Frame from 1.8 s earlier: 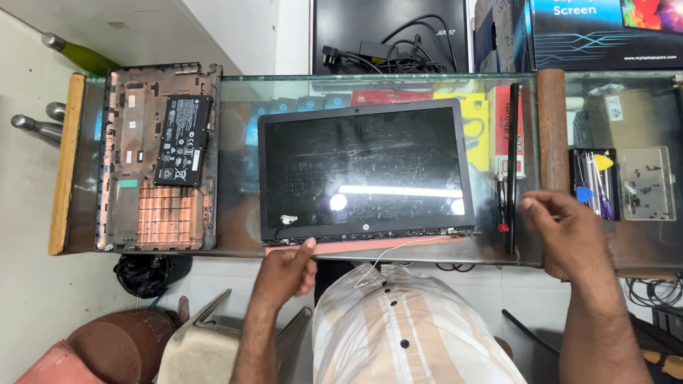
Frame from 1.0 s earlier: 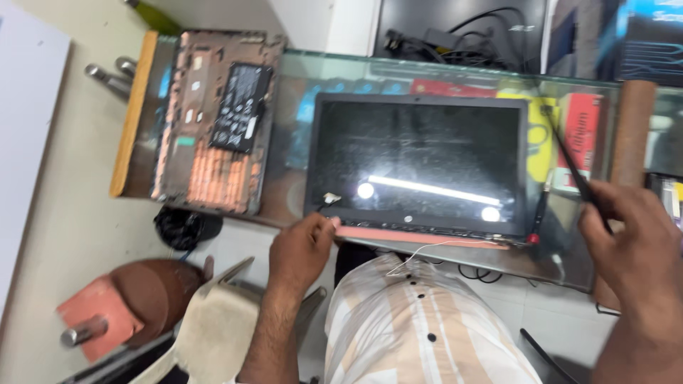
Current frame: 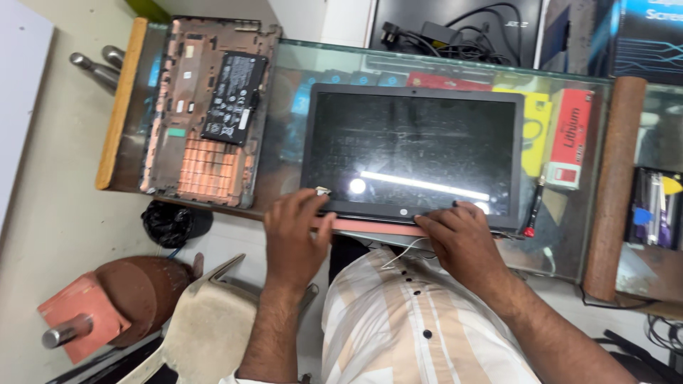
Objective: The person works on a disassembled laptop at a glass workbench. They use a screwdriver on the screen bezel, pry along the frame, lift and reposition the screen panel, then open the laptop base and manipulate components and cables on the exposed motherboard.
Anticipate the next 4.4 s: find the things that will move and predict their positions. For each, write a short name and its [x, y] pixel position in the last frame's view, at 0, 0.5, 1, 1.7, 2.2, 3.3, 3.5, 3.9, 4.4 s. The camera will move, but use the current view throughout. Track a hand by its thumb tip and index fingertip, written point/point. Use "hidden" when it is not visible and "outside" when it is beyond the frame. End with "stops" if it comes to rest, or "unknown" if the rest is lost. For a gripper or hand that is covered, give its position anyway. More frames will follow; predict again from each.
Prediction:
thin white antenna wire: [414, 242] [414, 242] [414, 242] [443, 242] [494, 246] [496, 248] [503, 247] [516, 239] [516, 242]
left hand: [332, 217]/[323, 197] [376, 227]/[392, 218] [375, 226]/[389, 219] [378, 227]/[387, 217] [381, 224]/[387, 214] stops
right hand: [433, 239]/[418, 219] [445, 272]/[435, 257] [474, 261]/[478, 253] [480, 243]/[470, 245] [495, 252]/[488, 252] [497, 255]/[498, 255] [506, 254]/[506, 254] [524, 239]/[523, 241] [518, 246]/[522, 242]

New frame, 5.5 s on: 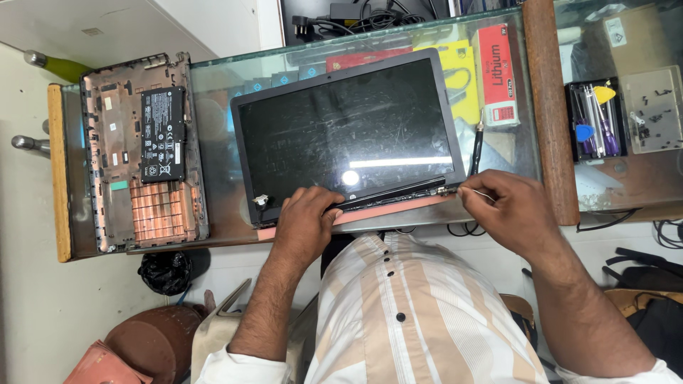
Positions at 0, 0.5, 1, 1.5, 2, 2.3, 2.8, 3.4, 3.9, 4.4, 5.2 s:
black hinge cover strip: [353, 202] [357, 207] [357, 207] [360, 203] [360, 204] [363, 202] [366, 202] [370, 210] [361, 212] [358, 209] [372, 186]
thin white antenna wire: [477, 192] [495, 197] [496, 186] [446, 193] stops
left hand: [339, 211]/[340, 200] [337, 218]/[343, 205] [334, 218]/[346, 208] [340, 221]/[348, 200] [337, 218]/[332, 203] [267, 222]/[248, 205] [294, 219]/[269, 206] [294, 231]/[261, 219] [310, 225]/[308, 215] [306, 219]/[309, 214] [299, 191]/[322, 193]
right hand: [464, 193]/[465, 188] [485, 199]/[486, 199] [485, 180]/[488, 175] [378, 214]/[369, 194] [387, 208]/[380, 194] [392, 207]/[381, 194] [388, 227]/[385, 216] [415, 205]/[405, 211] [401, 207]/[389, 217] [440, 184]/[423, 193] [412, 160]/[390, 184]

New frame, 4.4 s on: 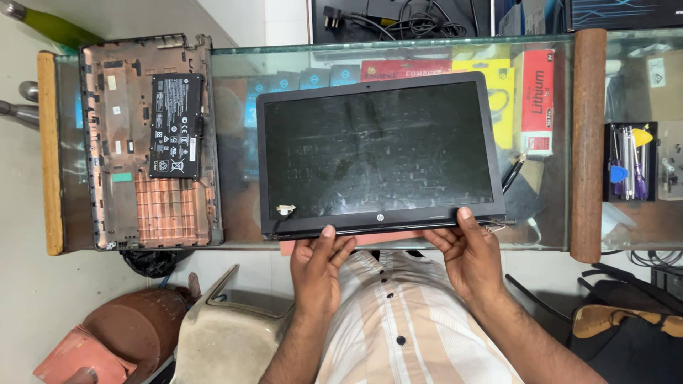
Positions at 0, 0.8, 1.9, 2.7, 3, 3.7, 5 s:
black hinge cover strip: [381, 226] [404, 209] [400, 205] [402, 217] [402, 219] [473, 220] [391, 225]
HP laptop screen panel: [376, 153] [394, 147] [389, 142] [386, 144] [388, 145] [488, 70] [355, 123]
left hand: [327, 232]/[329, 225] [330, 210]/[350, 211] [315, 202]/[345, 224] [314, 221]/[332, 220] [321, 225]/[328, 219] [390, 282]/[370, 252] [267, 235]/[255, 215]
right hand: [467, 210]/[447, 215] [448, 187]/[419, 207] [456, 176]/[421, 203] [488, 177]/[450, 187] [482, 190]/[469, 177] [560, 170]/[552, 152] [499, 227]/[488, 196]

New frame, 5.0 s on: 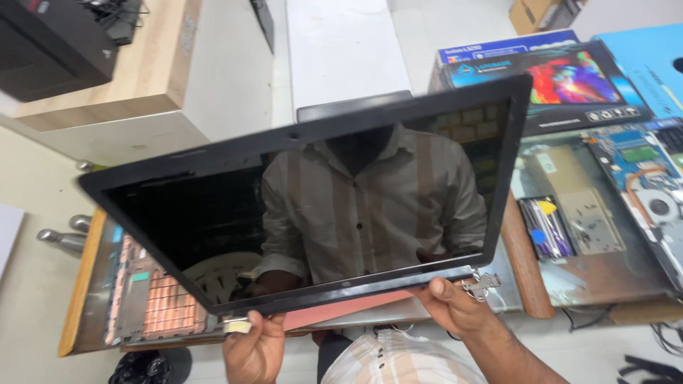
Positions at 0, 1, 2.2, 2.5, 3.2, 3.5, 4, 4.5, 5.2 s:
black hinge cover strip: [354, 292] [370, 299] [364, 297] stops
HP laptop screen panel: [326, 219] [362, 240] [355, 219] stops
laptop base with exposed motherboard: hidden hidden [675, 203] [675, 203] [675, 203] [678, 206] [681, 203] outside [556, 161]
left hand: [254, 313]/[245, 295] [303, 312]/[312, 318] [338, 273]/[332, 277] [365, 255]/[354, 254] [616, 282]/[598, 262] [633, 205]/[588, 196] [650, 174]/[632, 184] [653, 183]/[637, 188] [500, 212]/[481, 195]
right hand: [438, 283]/[424, 258] [420, 271]/[416, 270] [436, 300]/[426, 297] [482, 271]/[468, 269] outside outside outside outside [572, 95]/[565, 106]

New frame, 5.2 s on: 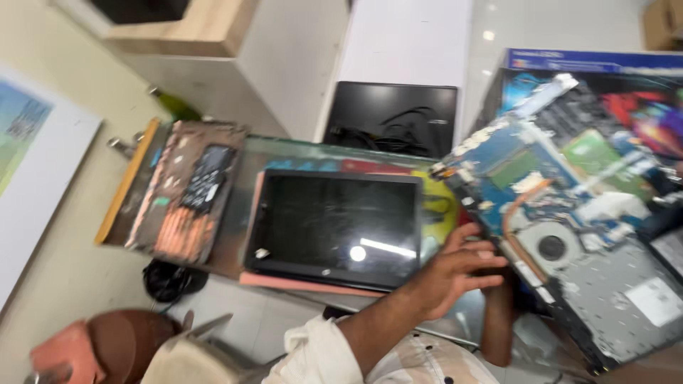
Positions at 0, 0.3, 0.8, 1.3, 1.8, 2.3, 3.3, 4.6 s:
laptop base with exposed motherboard: [576, 219] [395, 195] [344, 204] [351, 215] [339, 222] [336, 228] [342, 234] [335, 235]
thin white antenna wire: hidden hidden [393, 298] [393, 298] [393, 298] [393, 298] [393, 298] [425, 319]
left hand: [484, 254]/[480, 227] [332, 253]/[340, 231] [302, 260]/[321, 250] [262, 258]/[288, 259] [255, 224]/[257, 218] [259, 226]/[265, 213] [262, 230]/[258, 222] [266, 223]/[252, 222]
right hand: [629, 148]/[620, 158] [409, 123]/[418, 126] [333, 147]/[349, 151] [329, 159]/[347, 161] [321, 161]/[337, 161] [327, 167]/[343, 168] [383, 265]/[389, 260] [404, 306]/[423, 306]

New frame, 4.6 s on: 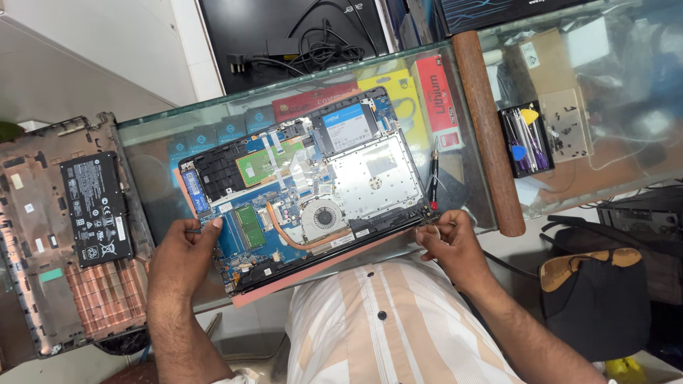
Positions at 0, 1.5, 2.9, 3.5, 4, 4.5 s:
black screwdriver with red cap: [434, 180] [434, 180] [434, 180] [434, 180] [446, 162] [446, 172]
thin white antenna wire: [432, 226] [415, 258] stops
left hand: [220, 222]/[199, 228] [226, 250]/[210, 240] [228, 251]/[214, 229] [231, 277]/[221, 252] [234, 277]/[225, 250] [237, 272]/[228, 263]
right hand: [419, 228]/[434, 218] [435, 223]/[428, 209] [425, 204]/[428, 182] [423, 173]/[418, 155] [441, 158]/[444, 148] [389, 191]/[390, 185]

